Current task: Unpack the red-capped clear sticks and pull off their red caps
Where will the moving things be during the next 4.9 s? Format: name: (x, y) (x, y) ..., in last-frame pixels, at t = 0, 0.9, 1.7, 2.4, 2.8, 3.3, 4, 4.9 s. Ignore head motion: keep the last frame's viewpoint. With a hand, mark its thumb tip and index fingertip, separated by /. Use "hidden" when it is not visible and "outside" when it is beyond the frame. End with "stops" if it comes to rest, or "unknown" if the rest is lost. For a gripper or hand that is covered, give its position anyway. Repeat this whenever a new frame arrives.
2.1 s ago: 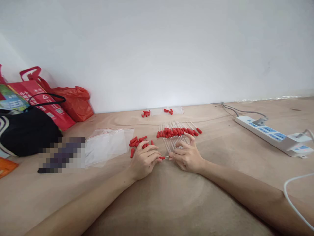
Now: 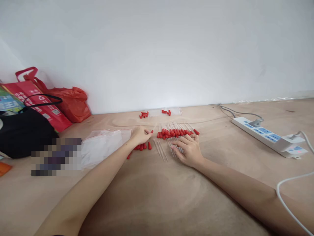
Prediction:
red cap: (151, 132) (156, 159) (126, 137) (127, 141) stops
clear stick: (155, 127) (163, 159) (170, 145) (163, 150) (159, 151) hidden hidden hidden
red cap: hidden hidden (158, 135) (158, 135) (158, 135) (155, 132) (152, 157) (141, 157)
clear stick: hidden hidden hidden hidden hidden (158, 127) (162, 156) (167, 156)
left hand: (152, 134)/(151, 137) (157, 159)/(158, 160) (128, 139)/(130, 135) (127, 137)/(127, 138) (151, 137)/(150, 138) (157, 134)/(155, 141) (152, 158)/(154, 154) (142, 156)/(144, 160)
right hand: (172, 146)/(172, 145) (165, 159)/(163, 158) (172, 148)/(167, 145) (162, 161)/(165, 153) (167, 162)/(165, 151) (170, 151)/(171, 150) (165, 156)/(162, 155) (170, 157)/(169, 158)

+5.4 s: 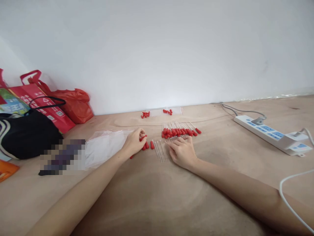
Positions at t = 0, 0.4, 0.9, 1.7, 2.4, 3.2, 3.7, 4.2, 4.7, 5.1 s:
clear stick: (169, 145) (163, 150) (161, 149) (161, 149) hidden hidden hidden hidden hidden hidden
red cap: hidden (163, 135) (163, 134) (153, 132) (158, 153) (158, 159) (152, 156) (129, 136) (128, 142) hidden
clear stick: hidden hidden hidden (156, 127) (166, 153) (164, 159) (167, 157) (169, 145) (161, 148) (167, 148)
left hand: (145, 138)/(145, 135) (149, 131)/(146, 134) (165, 131)/(160, 135) (155, 135)/(152, 139) (157, 157)/(158, 151) (158, 158)/(156, 161) (151, 156)/(151, 160) (129, 137)/(130, 132) (126, 137)/(126, 134) (155, 136)/(152, 134)
right hand: (171, 148)/(168, 147) (162, 164)/(164, 150) (161, 161)/(165, 154) (169, 150)/(172, 148) (168, 153)/(163, 152) (168, 159)/(167, 159) (174, 157)/(172, 158) (172, 144)/(167, 142) (157, 157)/(163, 151) (175, 152)/(174, 152)

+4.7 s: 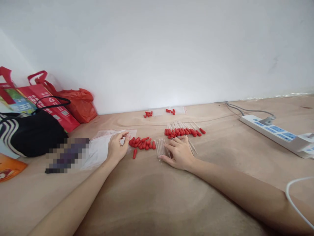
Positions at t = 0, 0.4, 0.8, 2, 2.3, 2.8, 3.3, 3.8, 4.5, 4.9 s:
clear stick: (164, 148) (171, 148) (171, 148) hidden hidden hidden hidden hidden hidden hidden
red cap: hidden (166, 132) (167, 132) (162, 150) (164, 156) (153, 150) (136, 135) (135, 140) hidden hidden
clear stick: hidden hidden (168, 126) (170, 150) (170, 156) (179, 149) (171, 145) (168, 149) (170, 147) (170, 147)
red cap: hidden hidden hidden (159, 132) (159, 132) (159, 132) (159, 132) (159, 132) (157, 127) (157, 126)
left hand: (129, 136)/(129, 133) (157, 136)/(155, 134) (170, 133)/(172, 132) (164, 155)/(167, 146) (164, 156)/(165, 157) (153, 151)/(157, 148) (137, 136)/(134, 133) (136, 136)/(134, 136) (161, 130)/(159, 131) (155, 129)/(155, 123)
right hand: (160, 157)/(166, 151) (178, 152)/(178, 152) (183, 149)/(182, 151) (172, 150)/(168, 148) (174, 155)/(171, 155) (180, 148)/(176, 145) (171, 146)/(170, 145) (170, 163)/(169, 148) (178, 150)/(178, 145) (183, 146)/(182, 138)

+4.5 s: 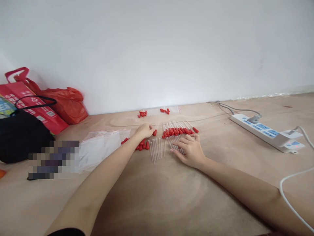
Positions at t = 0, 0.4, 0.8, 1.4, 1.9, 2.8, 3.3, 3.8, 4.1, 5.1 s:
red cap: (151, 128) (150, 126) (157, 154) (159, 156) (159, 159) (123, 138) hidden hidden hidden hidden
clear stick: (155, 126) (157, 124) (165, 153) (165, 156) (165, 158) (165, 147) (162, 149) (164, 148) hidden hidden
red cap: (155, 133) (155, 133) (155, 133) (155, 133) (155, 133) (155, 133) (155, 133) (153, 127) (152, 150) (158, 163)
clear stick: hidden hidden hidden (157, 127) (157, 127) (157, 127) (157, 127) (158, 126) (163, 148) (164, 161)
left hand: (155, 130)/(153, 131) (149, 130)/(149, 124) (155, 156)/(156, 155) (159, 157)/(160, 157) (158, 158)/(160, 160) (121, 137)/(118, 132) (134, 135)/(133, 135) (154, 130)/(152, 134) (150, 150)/(149, 150) (156, 163)/(157, 165)
right hand: (172, 150)/(172, 145) (177, 146)/(175, 138) (168, 157)/(165, 148) (167, 156)/(165, 155) (169, 158)/(167, 158) (168, 144)/(165, 144) (157, 158)/(161, 148) (178, 148)/(176, 143) (172, 153)/(170, 138) (168, 162)/(165, 161)

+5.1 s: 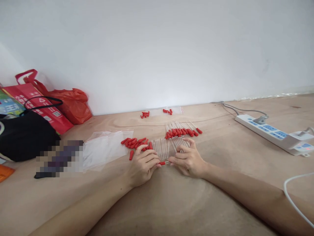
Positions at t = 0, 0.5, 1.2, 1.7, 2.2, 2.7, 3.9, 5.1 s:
red cap: (162, 163) (144, 158) (123, 139) (123, 140) (123, 140) (123, 140) hidden hidden
clear stick: (168, 162) (180, 149) (169, 149) (170, 150) hidden hidden hidden hidden
red cap: hidden hidden (166, 136) (166, 136) (160, 130) (161, 155) (157, 160) hidden
clear stick: hidden hidden hidden hidden (166, 126) (170, 153) (167, 159) (166, 149)
left hand: (160, 163)/(160, 166) (144, 158)/(147, 159) (121, 138)/(119, 135) (167, 138)/(164, 133) (162, 130)/(164, 129) (153, 159)/(158, 159) (154, 159)/(158, 162) (148, 139)/(147, 137)
right hand: (172, 162)/(169, 162) (183, 150)/(180, 150) (170, 153)/(171, 146) (178, 146)/(178, 144) (182, 143)/(179, 143) (170, 156)/(165, 146) (175, 157)/(173, 158) (162, 158)/(166, 149)

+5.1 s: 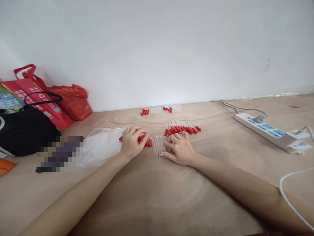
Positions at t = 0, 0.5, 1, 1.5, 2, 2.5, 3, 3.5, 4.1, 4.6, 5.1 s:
red cap: (166, 132) (165, 131) (148, 143) (157, 150) (157, 155) (142, 137) (125, 136) hidden hidden hidden hidden
clear stick: hidden hidden (161, 136) (166, 149) (164, 155) (172, 145) (168, 146) hidden hidden hidden hidden
red cap: hidden hidden hidden (165, 133) (165, 133) (165, 133) (165, 133) (165, 133) (156, 123) (158, 152) (160, 154)
clear stick: hidden hidden hidden (166, 126) (166, 126) (166, 126) (166, 126) (166, 126) (162, 123) (166, 151) (165, 154)
left hand: (147, 135)/(146, 134) (173, 135)/(167, 133) (147, 146)/(146, 144) (158, 156)/(159, 148) (157, 155)/(156, 158) (143, 143)/(147, 138) (131, 135)/(129, 130) (142, 133)/(141, 133) (157, 126)/(154, 130) (157, 153)/(156, 153) (160, 154)/(162, 154)
right hand: (161, 155)/(165, 145) (178, 142)/(178, 139) (174, 146)/(171, 134) (170, 151)/(166, 149) (169, 155)/(168, 155) (173, 144)/(170, 144) (164, 151)/(166, 143) (176, 140)/(176, 139) (181, 137)/(179, 136) (169, 154)/(164, 146) (168, 153)/(166, 152)

